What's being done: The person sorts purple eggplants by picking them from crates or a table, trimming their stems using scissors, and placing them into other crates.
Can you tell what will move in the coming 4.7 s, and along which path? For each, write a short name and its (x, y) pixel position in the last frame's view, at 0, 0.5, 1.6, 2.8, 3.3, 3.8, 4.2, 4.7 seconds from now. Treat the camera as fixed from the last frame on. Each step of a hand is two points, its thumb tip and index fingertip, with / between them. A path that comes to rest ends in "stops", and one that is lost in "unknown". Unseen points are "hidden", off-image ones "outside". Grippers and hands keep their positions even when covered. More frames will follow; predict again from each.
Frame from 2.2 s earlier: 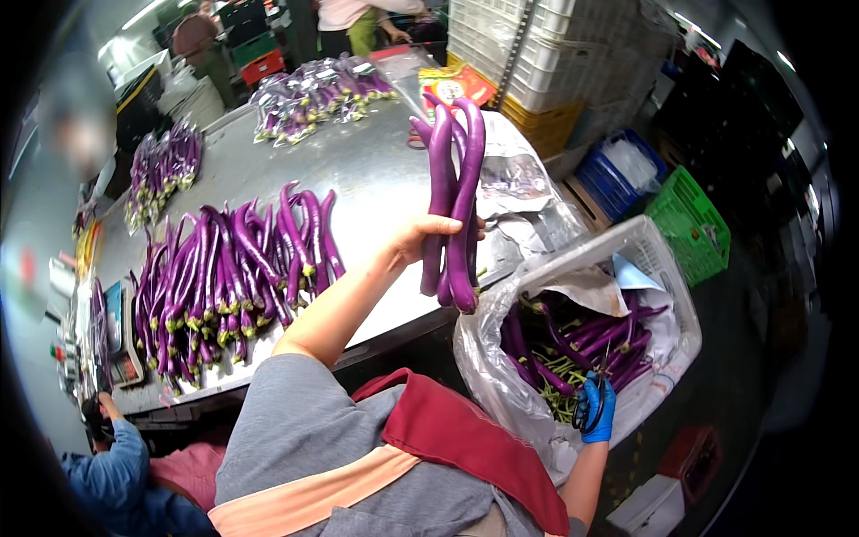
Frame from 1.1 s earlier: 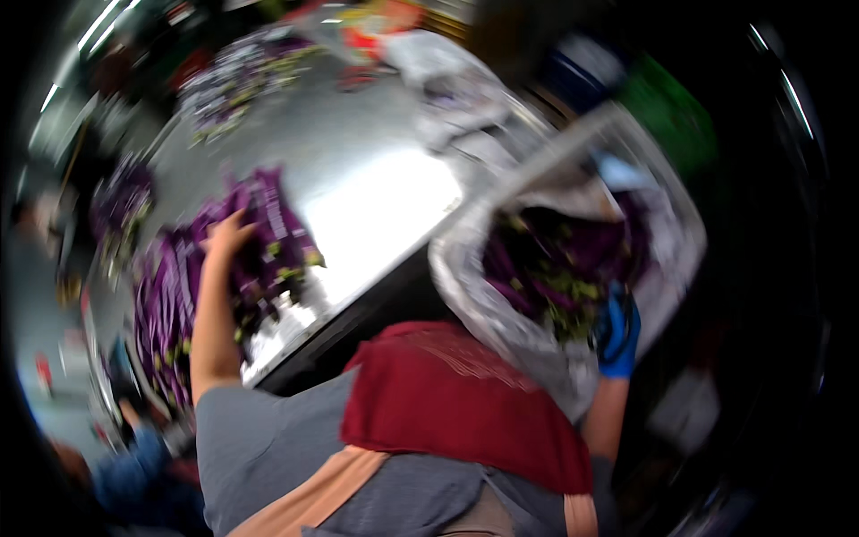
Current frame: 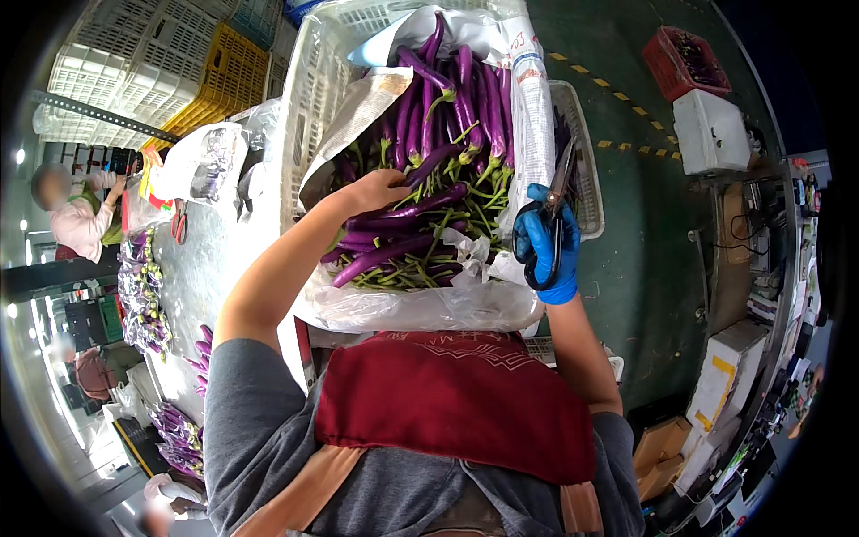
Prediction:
black-handled scissors: (552, 215) (551, 211) (630, 175) (614, 205) (602, 202) (607, 216) (620, 306) (622, 367)
long purple eggplant: (409, 180) (407, 140) (616, 109) (599, 149) (587, 140) (598, 159) (634, 267) (594, 364)
left hand: (406, 190)/(403, 186) (372, 216)/(369, 186) (448, 95)/(430, 102) (411, 113)/(390, 106) (404, 97)/(389, 96) (417, 113)/(390, 99) (434, 119)/(425, 113) (436, 120)/(424, 113)
right hand: (529, 216)/(533, 189) (530, 217)/(532, 188) (607, 185)/(606, 166) (589, 217)/(602, 193) (577, 212)/(598, 188) (584, 225)/(606, 206) (614, 304)/(626, 296) (615, 357)/(631, 354)

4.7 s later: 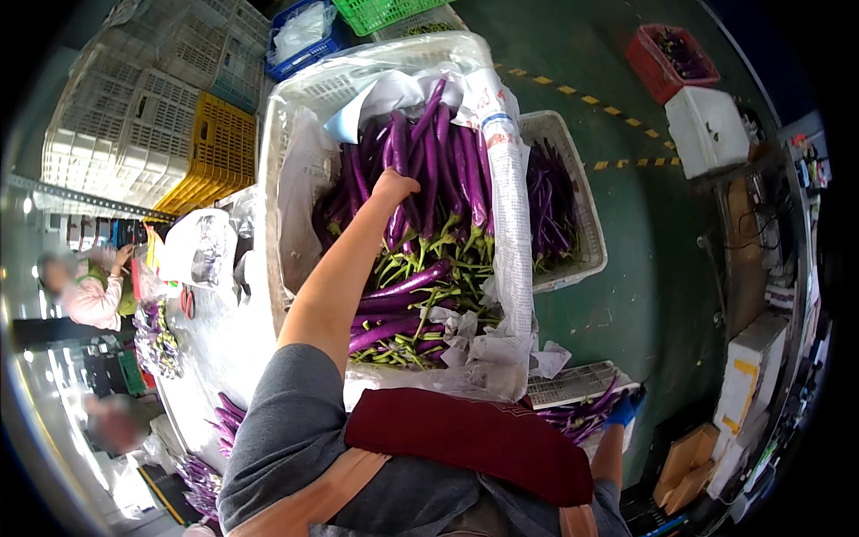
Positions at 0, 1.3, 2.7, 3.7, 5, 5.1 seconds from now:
black-handled scissors: (634, 397) (367, 295) (454, 289) (448, 292) (489, 282) (466, 280)
bunch of purple eggplants: (400, 172) (235, 240) (266, 233) (298, 203) (275, 194) (260, 220)
left hand: (416, 186)/(405, 177) (241, 256)/(268, 206) (252, 219)/(287, 176) (277, 171)/(302, 161) (301, 202)/(262, 162) (281, 219)/(255, 183)
right hand: (626, 389)/(642, 383) (361, 325)/(349, 265) (447, 301)/(453, 278) (447, 312)/(447, 284) (469, 295)/(471, 266) (453, 296)/(454, 267)

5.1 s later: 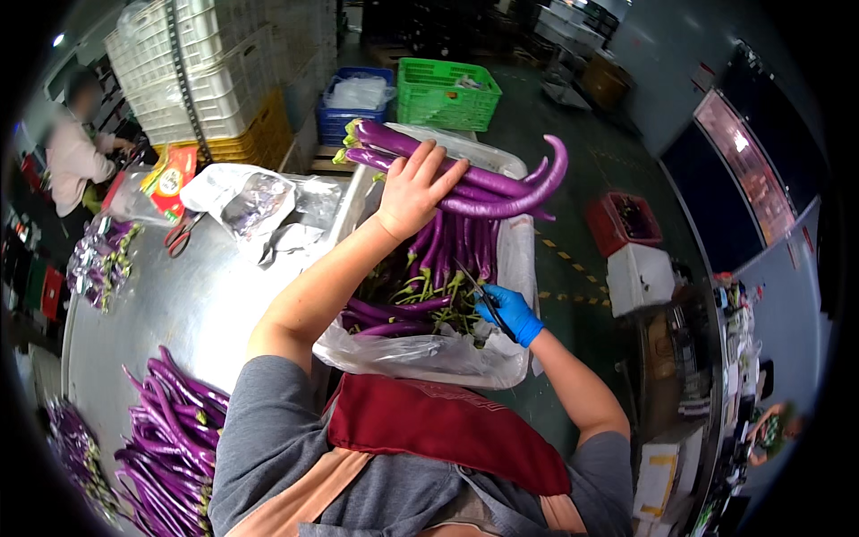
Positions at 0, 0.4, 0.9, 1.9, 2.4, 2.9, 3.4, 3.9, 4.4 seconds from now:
black-handled scissors: (486, 298) (479, 297) (446, 262) (411, 258) (416, 259) (420, 277) (516, 281) (526, 316) (521, 318)
bunch of purple eggplants: (454, 177) (229, 215) (143, 452) (146, 486) (148, 485) (150, 470) (161, 472) hidden hidden
left hand: (430, 192)/(462, 160) (260, 214)/(250, 185) (150, 423)/(137, 435) (161, 505)/(154, 489) (185, 503)/(168, 507) (183, 499)/(175, 501) (163, 364)/(156, 350) (391, 345)/(401, 303) (377, 348)/(394, 311)
right hand: (475, 306)/(477, 290) (465, 280)/(459, 279) (435, 265)/(429, 257) (400, 262)/(392, 254) (404, 262)/(397, 253) (403, 270)/(393, 262) (505, 278)/(502, 267) (513, 318)/(513, 302) (521, 316)/(511, 303)

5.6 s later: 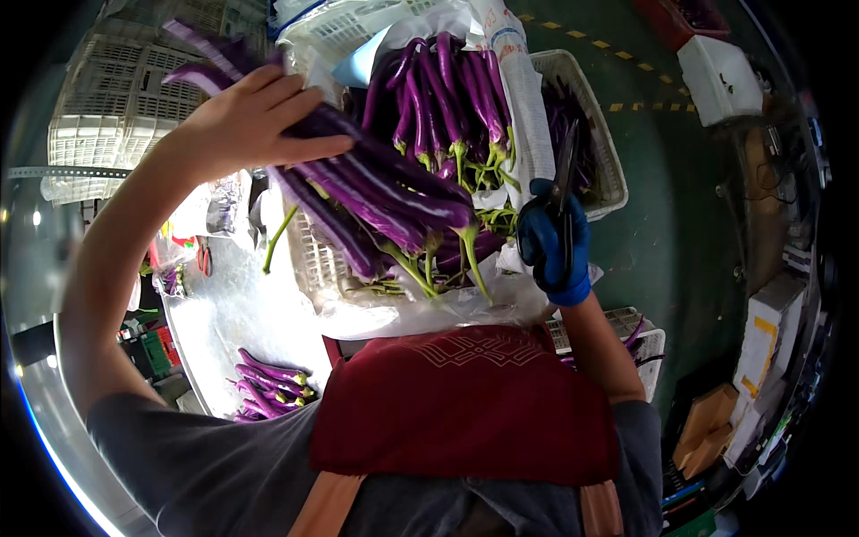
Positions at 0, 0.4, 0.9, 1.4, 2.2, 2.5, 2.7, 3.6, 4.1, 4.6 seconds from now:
black-handled scissors: (560, 204) (564, 213) (561, 215) (555, 214) (639, 130) (660, 188) (653, 196) (657, 308) (634, 357) (609, 374)
bunch of purple eggplants: (336, 168) (435, 126) (435, 126) (435, 126) (435, 126) hidden hidden hidden hidden hidden
long purple eggplant: hidden (428, 103) (409, 100) (400, 117) (655, 70) (682, 141) (668, 149) (673, 289) (660, 345) (628, 367)
bunch of purple eggplants: hidden hidden hidden hidden hidden (440, 107) (447, 109) (422, 108) stops
left hand: (285, 131)/(345, 136) (378, 187)/(396, 172) (425, 161)/(408, 153) (415, 141)/(426, 129) (419, 150)/(403, 141) (461, 129)/(434, 121) (493, 117)/(428, 93) (456, 104)/(406, 71) (453, 104)/(427, 81) (446, 98)/(426, 84)
right hand: (533, 216)/(534, 184) (564, 204)/(538, 190) (563, 206)/(535, 198) (560, 207)/(529, 199) (656, 117)/(629, 72) (667, 181)/(659, 149) (652, 192)/(643, 168) (645, 306)/(659, 297) (621, 349)/(640, 344) (601, 369)/(616, 366)

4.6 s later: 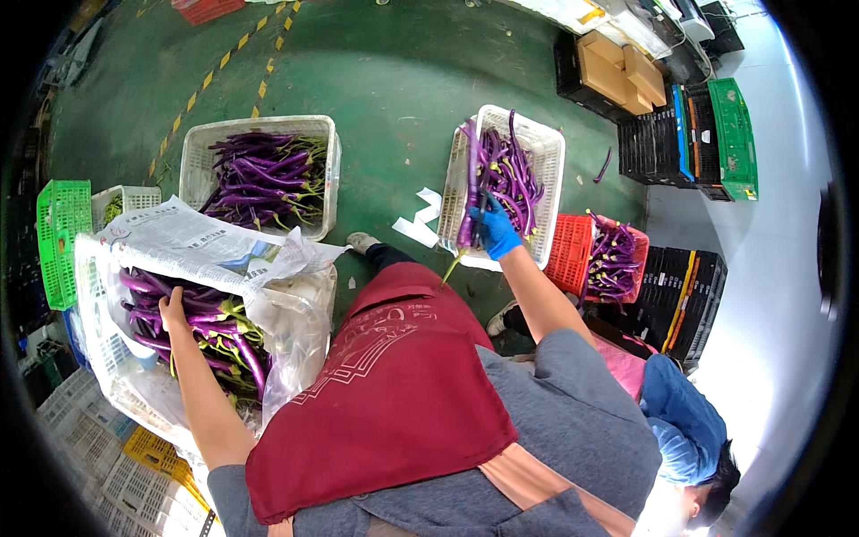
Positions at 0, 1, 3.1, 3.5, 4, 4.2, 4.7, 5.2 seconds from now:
black-handled scissors: (483, 199) (412, 113) (174, 356) (220, 356) (216, 330) (207, 315) (200, 347) (222, 356)
bunch of purple eggplants: (181, 303) (159, 388) (169, 422) (171, 422) (174, 405) (172, 411) (177, 402) (167, 405)
left hand: (177, 287)/(168, 294) (140, 405)/(129, 385) (163, 462)/(137, 421) (162, 464)/(137, 427) (157, 434)/(146, 405) (158, 443)/(147, 419) (163, 439)/(151, 415) (153, 440)/(138, 412)
right hand: (472, 209)/(479, 187) (402, 126)/(392, 108) (186, 372)/(174, 362) (233, 370)/(209, 352) (215, 333)/(203, 331) (217, 320)/(196, 317) (210, 355)/(189, 349) (227, 361)/(217, 352)

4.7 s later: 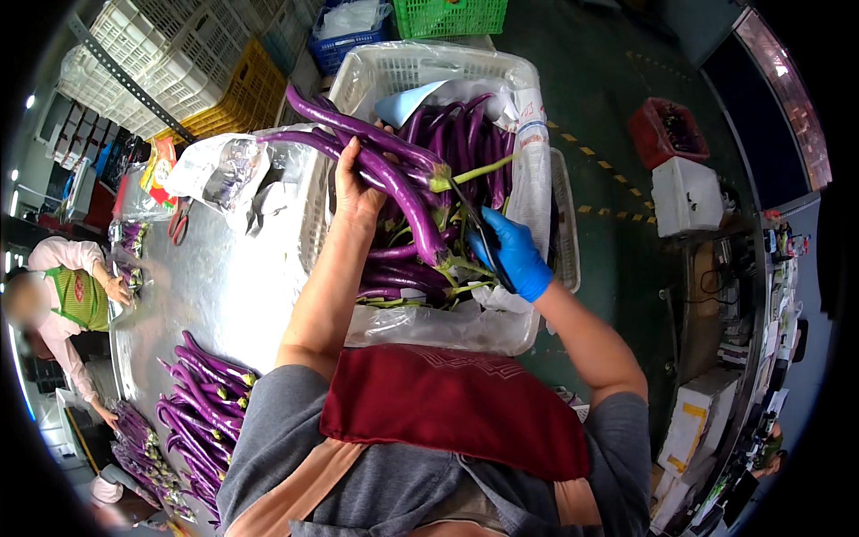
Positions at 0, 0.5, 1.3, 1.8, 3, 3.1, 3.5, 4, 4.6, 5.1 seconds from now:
black-handled scissors: (479, 228) (478, 256) (514, 256) (515, 237) (521, 234) (527, 248) (534, 253) (524, 259) (515, 259) (522, 249)
bunch of purple eggplants: (380, 161) (382, 149) (366, 109) (208, 128) (195, 420) (195, 420) hidden hidden hidden hidden
bunch of purple eggplants: hidden hidden hidden hidden hidden hidden (441, 158) (446, 152) (436, 154) (379, 100)
left hand: (355, 138)/(376, 126) (367, 128)/(389, 113) (386, 106)/(370, 98) (217, 151)/(187, 144) (150, 411)/(136, 409) (137, 347)/(129, 338) (454, 209)/(439, 195) (471, 184)/(434, 153) (447, 167)/(443, 163) (396, 137)/(395, 127)
right hand: (472, 239)/(475, 213) (478, 264)/(476, 248) (510, 250)/(506, 240) (501, 230)/(493, 218) (507, 232)/(505, 215) (512, 247)/(512, 226) (529, 248)/(520, 233) (512, 260)/(511, 240) (502, 263)/(506, 240) (510, 256)/(507, 235)

